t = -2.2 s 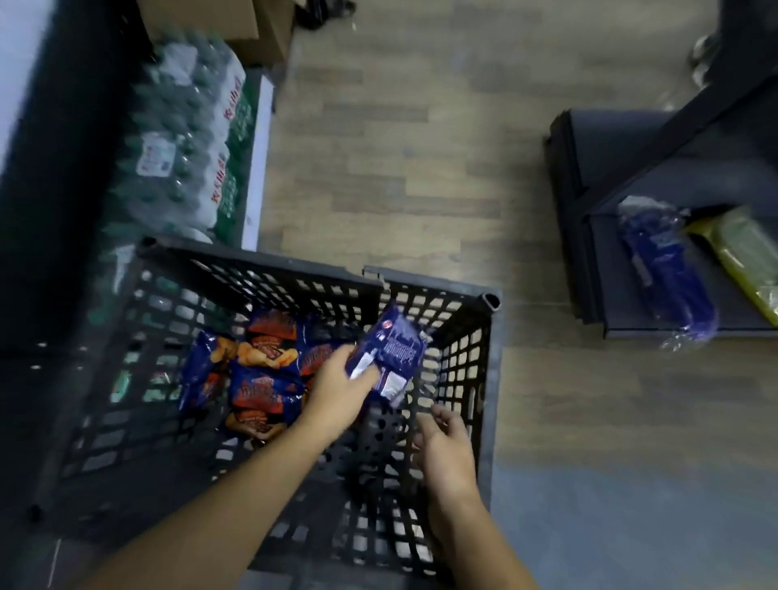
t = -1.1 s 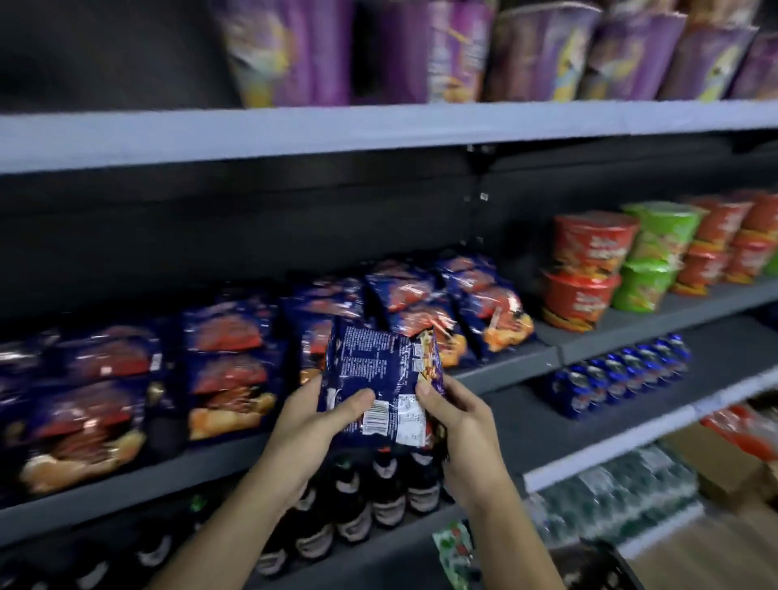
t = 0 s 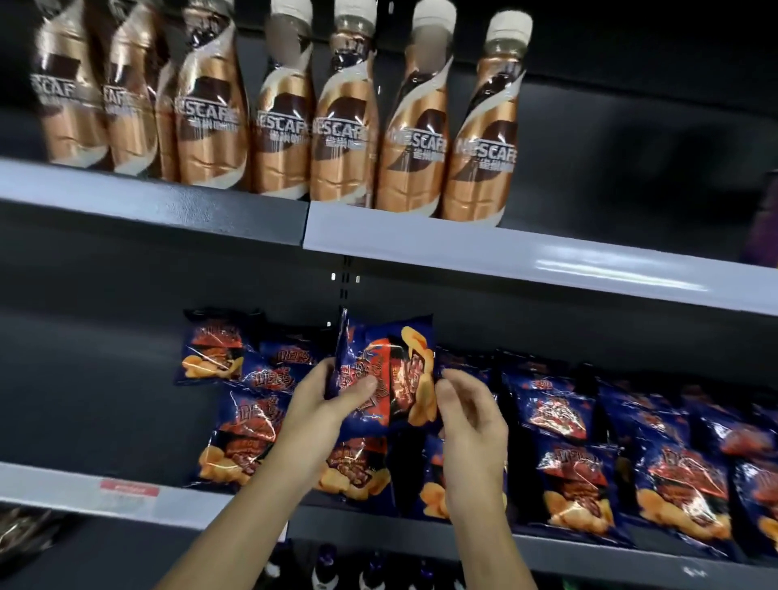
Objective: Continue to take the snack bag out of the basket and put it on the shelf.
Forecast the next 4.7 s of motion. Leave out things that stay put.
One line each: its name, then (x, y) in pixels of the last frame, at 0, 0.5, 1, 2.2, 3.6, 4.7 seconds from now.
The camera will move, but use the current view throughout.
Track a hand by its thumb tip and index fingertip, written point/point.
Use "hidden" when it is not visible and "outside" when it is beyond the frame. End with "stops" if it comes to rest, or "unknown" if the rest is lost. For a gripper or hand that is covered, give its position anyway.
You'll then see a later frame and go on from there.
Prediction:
blue snack bag: (385, 377) (401, 367) (307, 364) (196, 363) stops
left hand: (377, 381)/(368, 360) (372, 377)/(359, 349) (308, 380)/(301, 357) (187, 352)/(174, 343) outside outside
right hand: (440, 380)/(438, 369) (428, 388)/(425, 395) (353, 365)/(359, 355) (258, 330)/(250, 322) outside outside

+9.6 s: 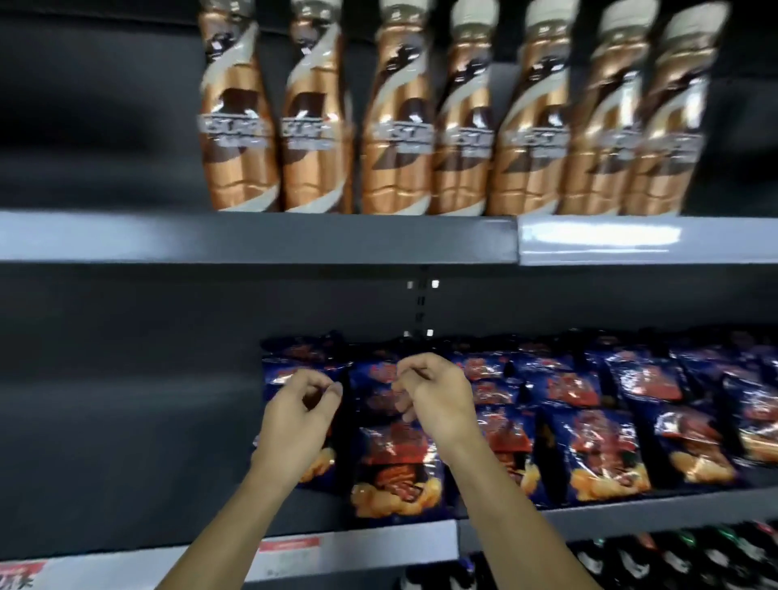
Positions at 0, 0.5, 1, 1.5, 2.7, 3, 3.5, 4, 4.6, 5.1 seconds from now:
blue snack bag: hidden hidden outside outside outside outside outside outside (473, 386) (280, 436)
left hand: (336, 387)/(335, 394) outside outside outside outside outside outside outside (437, 379)/(438, 351) (246, 439)/(252, 418)
right hand: (409, 375)/(395, 375) outside outside outside outside outside outside outside (502, 358)/(507, 370) (314, 389)/(323, 385)

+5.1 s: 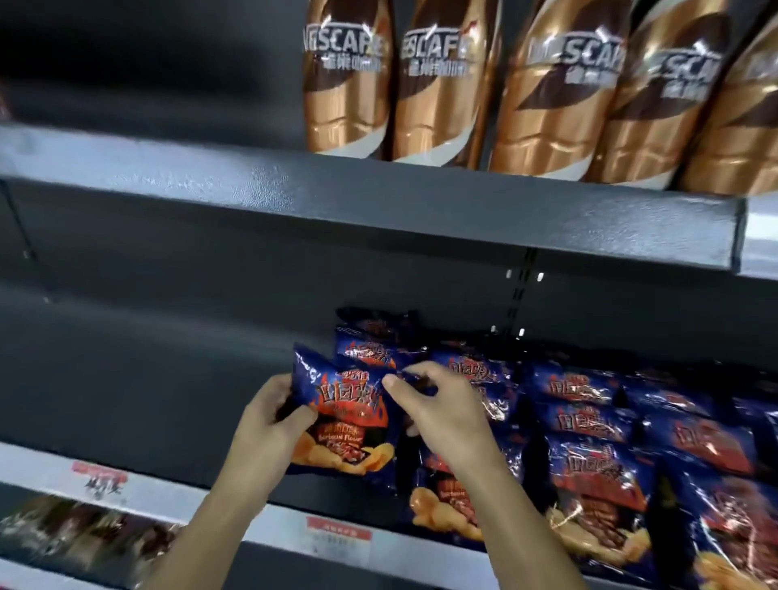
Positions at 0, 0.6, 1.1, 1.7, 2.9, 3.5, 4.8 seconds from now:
blue snack bag: (345, 416) (358, 443) (370, 454) stops
left hand: (311, 410)/(320, 390) (333, 440)/(316, 393) (342, 408)/(333, 391) outside outside outside outside
right hand: (387, 374)/(397, 371) (401, 400)/(404, 383) (446, 395)/(437, 381) outside outside outside outside

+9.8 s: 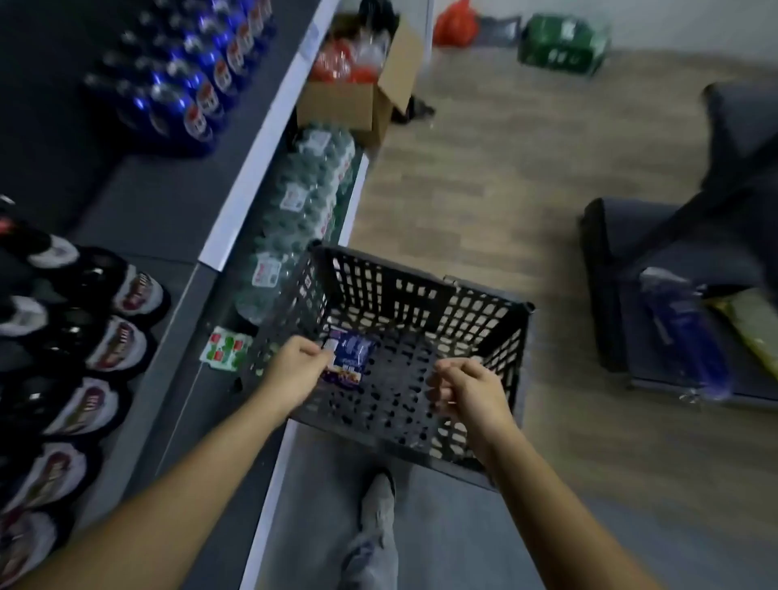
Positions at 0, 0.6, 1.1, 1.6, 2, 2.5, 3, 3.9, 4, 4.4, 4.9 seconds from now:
blue snack bag: (346, 356) (348, 353) (362, 353) (316, 417) hidden hidden hidden hidden hidden hidden hidden
left hand: (331, 346)/(323, 354) (333, 351)/(321, 347) (347, 356)/(341, 341) (303, 467)/(272, 403) unknown
right hand: (440, 368)/(434, 372) (361, 363)/(367, 366) (375, 341)/(377, 352) (348, 400)/(341, 393) unknown

